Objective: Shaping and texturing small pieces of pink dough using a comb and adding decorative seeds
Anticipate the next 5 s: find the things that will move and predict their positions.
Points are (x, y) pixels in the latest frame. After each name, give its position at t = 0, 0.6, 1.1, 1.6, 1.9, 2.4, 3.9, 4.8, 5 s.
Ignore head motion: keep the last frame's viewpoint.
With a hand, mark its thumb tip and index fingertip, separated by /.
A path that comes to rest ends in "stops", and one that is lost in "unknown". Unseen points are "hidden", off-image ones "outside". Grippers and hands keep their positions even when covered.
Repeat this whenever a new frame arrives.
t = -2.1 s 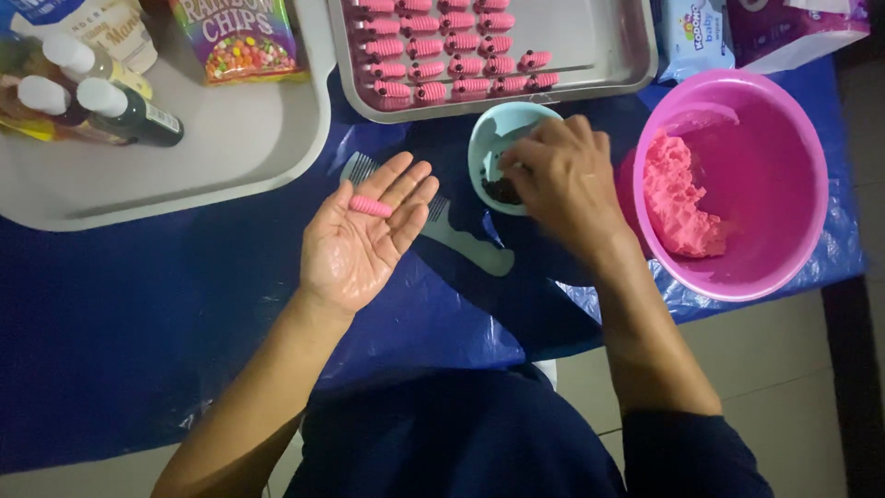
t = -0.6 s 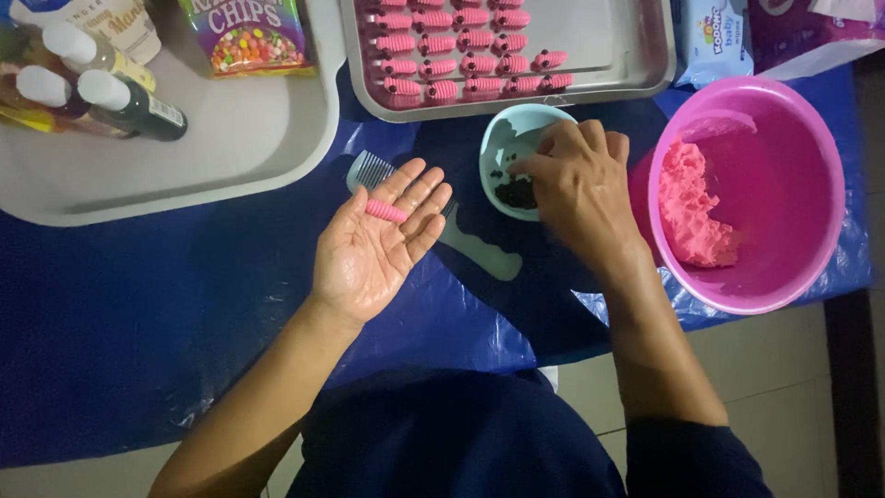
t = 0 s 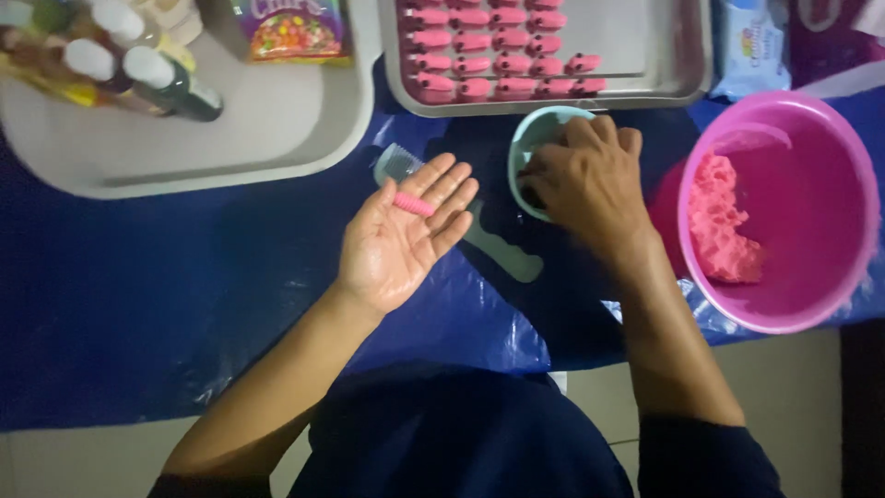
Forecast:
left hand: (389, 180)/(447, 158) (395, 186)/(442, 161) (395, 184)/(438, 155) (394, 177)/(432, 165) (403, 187)/(440, 153) (395, 181)/(445, 151) (401, 194)/(444, 161) (393, 191)/(437, 155) (400, 195)/(438, 156)
right hand: (532, 180)/(542, 167) (462, 218)/(455, 208) (413, 217)/(418, 205) (416, 210)/(439, 198) (568, 168)/(577, 162) (575, 170)/(552, 179) (412, 221)/(416, 192) (407, 220)/(417, 197) (411, 211)/(419, 201)

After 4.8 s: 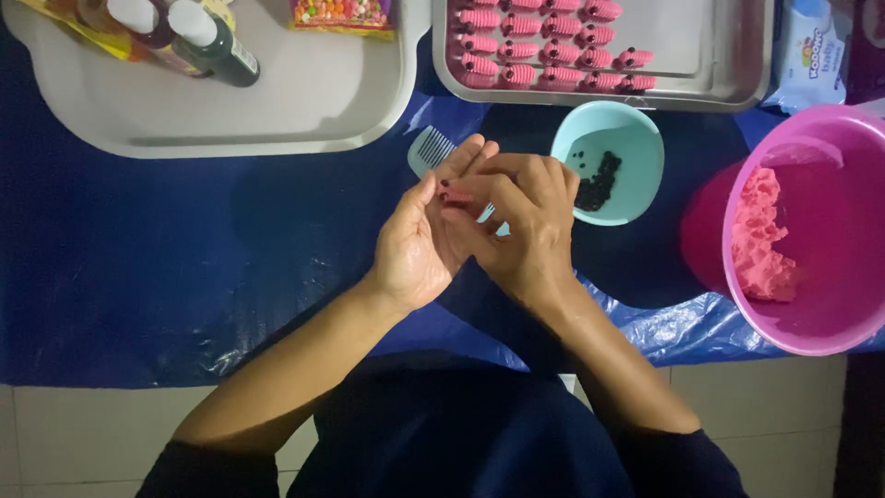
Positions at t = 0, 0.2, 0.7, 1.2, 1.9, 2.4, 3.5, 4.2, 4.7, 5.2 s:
ridged pink dough piece: (455, 195) (458, 195) (458, 194) (456, 190) (450, 189) (449, 185) (451, 191) (696, 37) (635, 34) (637, 33)
black decorative seed: (445, 183) (449, 185) (445, 183) (443, 181) (438, 177) (436, 173) (442, 180) (683, 29) hidden hidden
black decorative seed: (442, 196) (447, 199) (444, 197) (441, 194) (437, 190) (434, 187) (439, 195) (677, 44) hidden hidden
left hand: (430, 175)/(477, 141) (437, 179)/(478, 142) (435, 182)/(477, 144) (434, 174)/(476, 141) (428, 171)/(467, 142) (423, 165)/(471, 138) (421, 171)/(481, 134) (413, 182)/(493, 138) (413, 165)/(492, 135) (420, 158)/(496, 134)
right hand: (444, 206)/(457, 183) (449, 198)/(459, 188) (492, 188)/(464, 184) (493, 193)/(464, 200) (494, 216)/(454, 221) (479, 232)/(433, 215) (462, 207)/(456, 191) (690, 41)/(718, 26) (638, 32)/(650, 23) (646, 30)/(649, 18)

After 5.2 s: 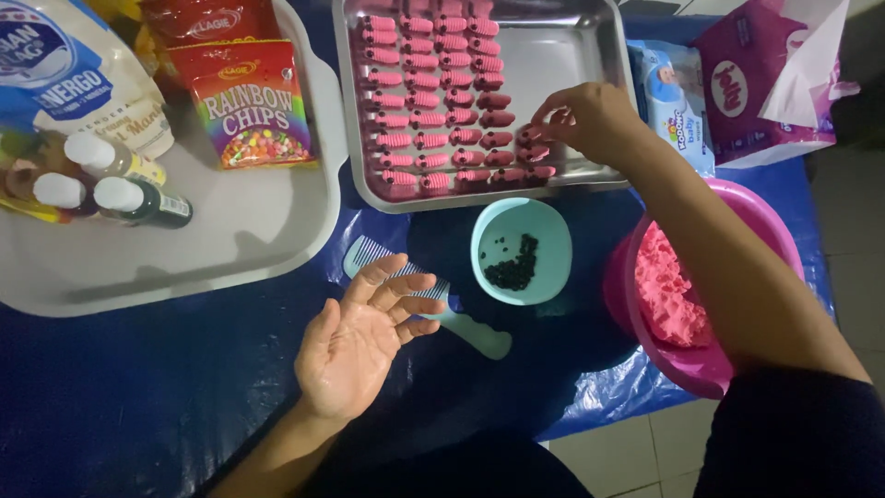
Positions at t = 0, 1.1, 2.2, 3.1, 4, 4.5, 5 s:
smooth pink dough piece: hidden hidden hidden (742, 290) (768, 282) (764, 280) (748, 288)
left hand: (332, 300)/(404, 261) (338, 312)/(408, 266) (367, 320)/(420, 268) (625, 345)/(631, 286) (809, 251)/(820, 217) (774, 218)/(799, 212) (788, 225)/(809, 224)
right hand: (535, 132)/(537, 122) (697, 128)/(685, 123) (705, 296)/(693, 280) (754, 297)/(735, 285) (769, 297)/(785, 293) (797, 321)/(782, 284) (750, 309)/(833, 258)

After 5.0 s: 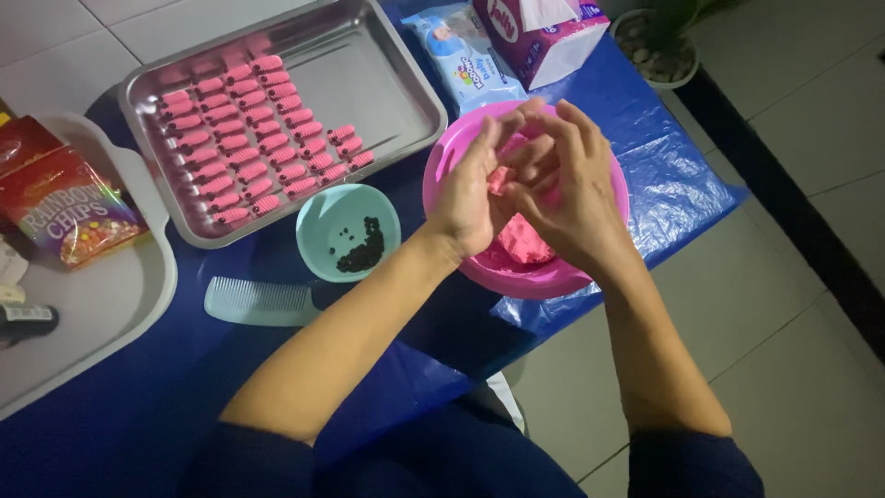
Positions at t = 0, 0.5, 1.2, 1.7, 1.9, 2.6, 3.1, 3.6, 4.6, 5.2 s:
smooth pink dough piece: (499, 180) hidden hidden hidden (518, 165) hidden hidden (501, 148) (474, 147) (471, 180)
left hand: (492, 113)/(528, 104) (505, 132)/(571, 110) (488, 97)/(577, 84) (495, 110)/(517, 62) (484, 102)/(557, 112) (490, 106)/(549, 104) (497, 121)/(542, 108) (490, 119)/(538, 104) (407, 100)/(499, 86) (393, 128)/(474, 96)
right hand: (507, 197)/(530, 124) (543, 196)/(531, 90) (549, 159)/(553, 30) (490, 238)/(488, 84) (593, 116)/outside (489, 98)/(503, 1) (500, 133)/(487, 10) (625, 36)/outside (570, 82)/(571, 87) (480, 176)/(477, 167)

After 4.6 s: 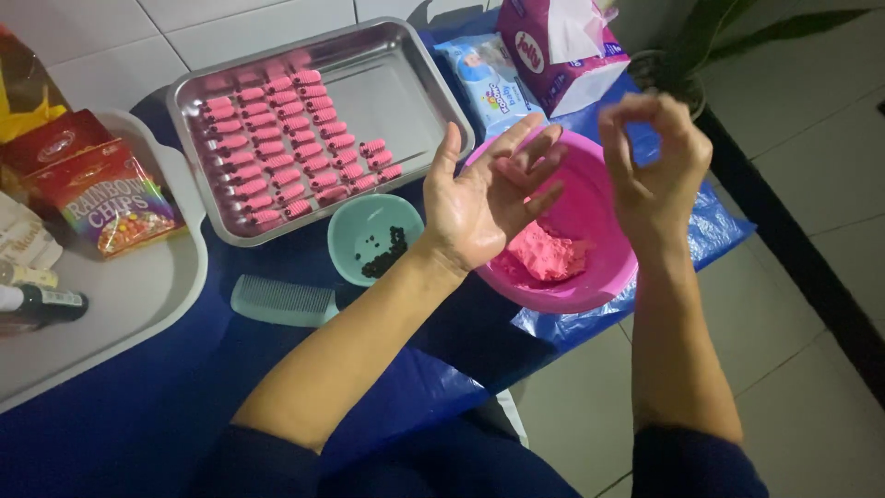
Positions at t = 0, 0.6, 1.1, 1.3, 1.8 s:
smooth pink dough piece: (512, 170) (509, 201) (435, 274) (374, 305) (341, 297)
light blue comb: (306, 304) (306, 304) (313, 320) (320, 315) (259, 332)
left hand: (453, 123)/(539, 115) (443, 148)/(515, 123) (263, 331)/(279, 298) (276, 328)/(282, 291) (230, 324)/(230, 294)
right hand: (608, 117)/(609, 121) (517, 197)/(515, 188) (424, 280)/(440, 265) (366, 314)/(377, 293) (331, 307)/(337, 287)

